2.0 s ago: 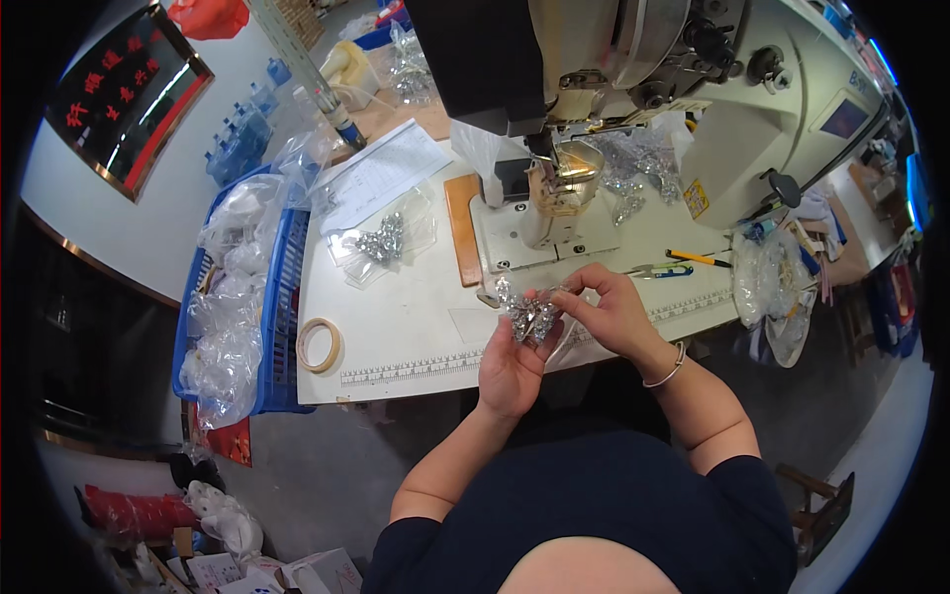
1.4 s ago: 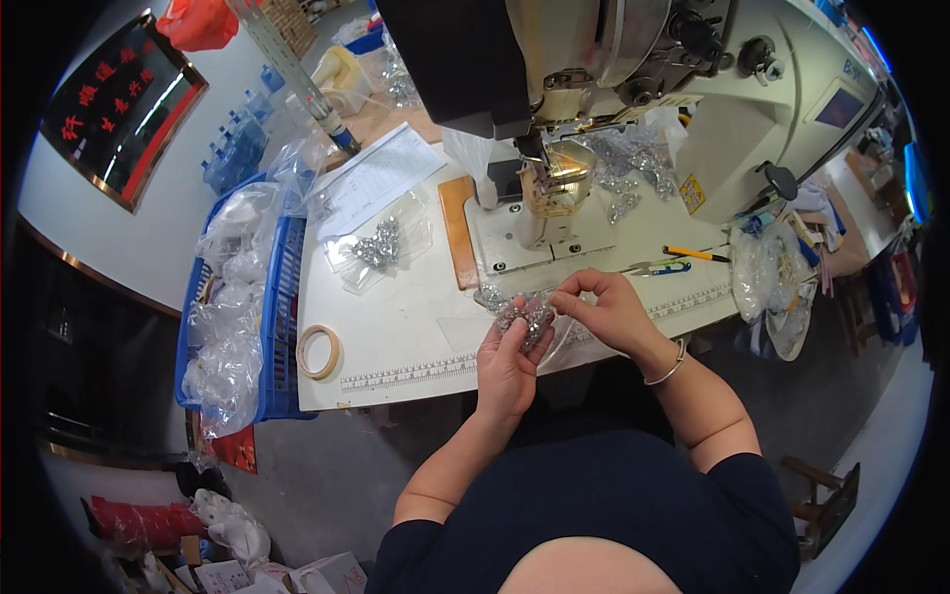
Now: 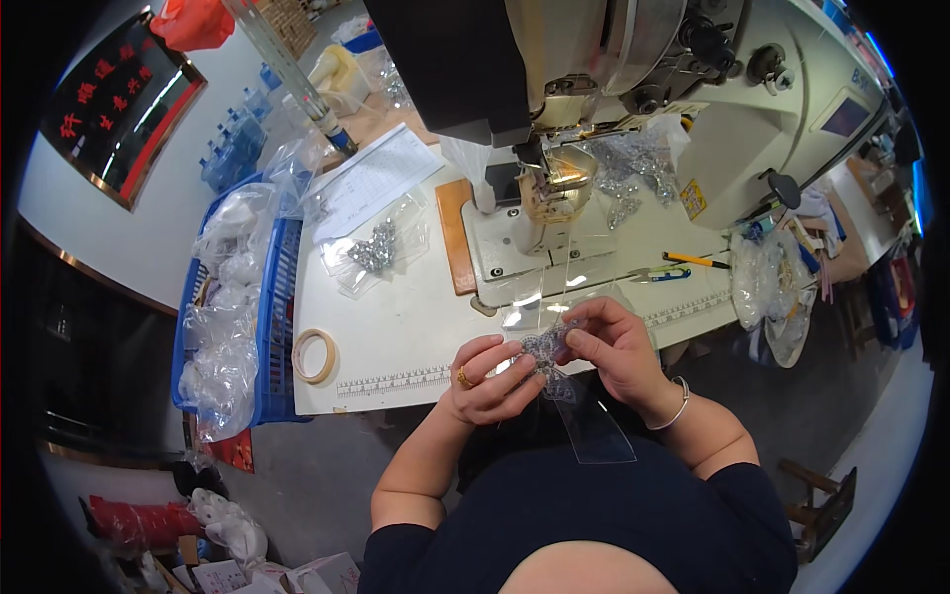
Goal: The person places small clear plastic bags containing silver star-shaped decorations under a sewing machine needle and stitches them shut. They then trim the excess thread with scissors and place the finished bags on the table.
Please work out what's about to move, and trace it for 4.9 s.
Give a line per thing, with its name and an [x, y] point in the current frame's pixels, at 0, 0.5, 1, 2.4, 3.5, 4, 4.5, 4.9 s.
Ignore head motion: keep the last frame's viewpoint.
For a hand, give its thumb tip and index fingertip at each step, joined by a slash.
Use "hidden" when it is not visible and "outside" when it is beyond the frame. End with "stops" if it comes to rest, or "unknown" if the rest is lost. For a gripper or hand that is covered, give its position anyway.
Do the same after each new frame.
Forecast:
clear plastic piece with silver decoration: [549, 358] [539, 347] [511, 314] [547, 328] [529, 189] stops
left hand: [535, 373]/[541, 378] [525, 348]/[515, 339] [512, 327]/[497, 316] [547, 324]/[538, 266] [521, 175]/[525, 168] [520, 174]/[526, 164] [511, 179]/[514, 168] [510, 178]/[514, 164]
right hand: [573, 335]/[567, 319] [569, 303]/[560, 297] [599, 276]/[601, 253] [572, 312]/[580, 307] [563, 172]/[573, 179] stops

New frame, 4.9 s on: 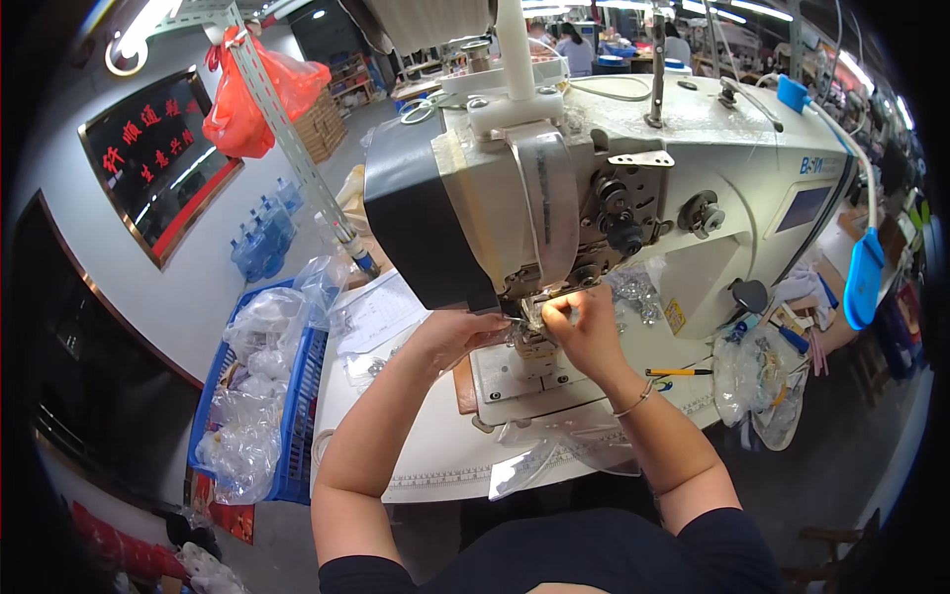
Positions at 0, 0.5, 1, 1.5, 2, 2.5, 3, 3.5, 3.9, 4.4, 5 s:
clear plastic piece with silver decoration: [520, 328] [520, 327] [510, 450] [504, 438] [498, 443] [500, 437] [519, 438] [525, 437] [527, 438] [530, 437] [512, 434]
small thread scissors: [661, 386] [661, 386] [661, 386] [603, 414] [519, 435] [524, 428] [548, 442] [537, 439] [541, 438] [543, 437] [619, 426]
left hand: [502, 319]/[507, 305] [502, 316]/[509, 303] [500, 464]/[506, 438] [506, 458]/[504, 427] [493, 459]/[498, 429] [496, 455]/[500, 425] [506, 472]/[521, 460] [506, 469]/[531, 461] [510, 474]/[528, 460] [512, 474]/[531, 460] [491, 442]/[504, 415]
right hand: [549, 312]/[553, 312] [547, 311]/[550, 308] [663, 406]/[661, 388] [601, 419]/[598, 389] [540, 444]/[537, 420] [545, 438]/[542, 419] [567, 455]/[566, 432] [559, 450]/[556, 430] [567, 445]/[559, 427] [568, 447]/[558, 427] [587, 417]/[586, 399]

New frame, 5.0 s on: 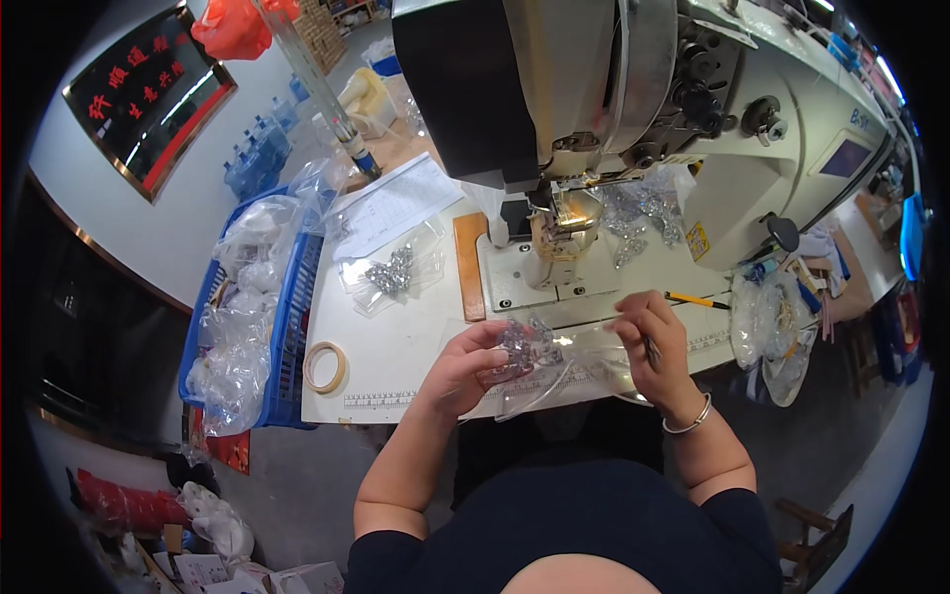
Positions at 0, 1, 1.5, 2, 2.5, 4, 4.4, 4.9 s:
clear plastic piece with silver decoration: [527, 347] [506, 332] [522, 341] [526, 339] [532, 332] [515, 336] [511, 350] [539, 354]
small thread scissors: [649, 347] [640, 334] [597, 317] [605, 320] [542, 313] [598, 300] [582, 309] [567, 321]
left hand: [503, 356]/[517, 326] [493, 334]/[481, 297] [519, 345]/[501, 308] [526, 350]/[505, 312] [537, 347]/[533, 308] [516, 346]/[502, 307] [512, 357]/[495, 317] [532, 364]/[519, 314]
right hand: [612, 334]/[613, 313] [590, 321]/[616, 272] [552, 332]/[563, 311] [560, 333]/[571, 315] [531, 322]/[533, 303] [583, 349]/[583, 311] [570, 350]/[580, 318] [549, 352]/[553, 323]

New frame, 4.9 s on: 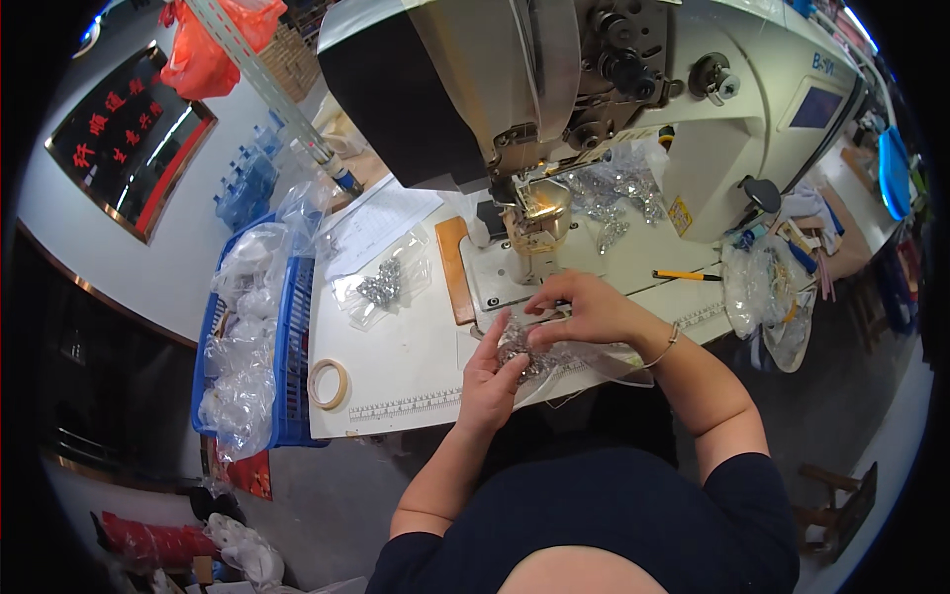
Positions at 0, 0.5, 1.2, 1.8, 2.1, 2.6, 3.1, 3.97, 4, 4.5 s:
clear plastic piece with silver decoration: [528, 347] [527, 350] [546, 348] [563, 325] [560, 304] [537, 250] [533, 228] [528, 230] stops
small thread scissors: [552, 312] [557, 320] [596, 326] [616, 284] [612, 258] [596, 210] [582, 191] hidden hidden hidden
left hand: [523, 358]/[506, 311] [519, 354]/[514, 340] [523, 359]/[534, 346] [548, 351]/[562, 312] [546, 319]/[564, 264] [521, 248]/[520, 239] [512, 221]/[510, 198] [503, 213]/[509, 187] [503, 213]/[511, 186] [506, 204]/[508, 173]
right hand: [538, 345]/[540, 316] [529, 336]/[537, 322] [558, 329]/[559, 340] [576, 304]/[581, 302] [570, 274]/[576, 276] [555, 216]/[566, 227] [543, 193]/[552, 186] [543, 192]/[550, 174] stops

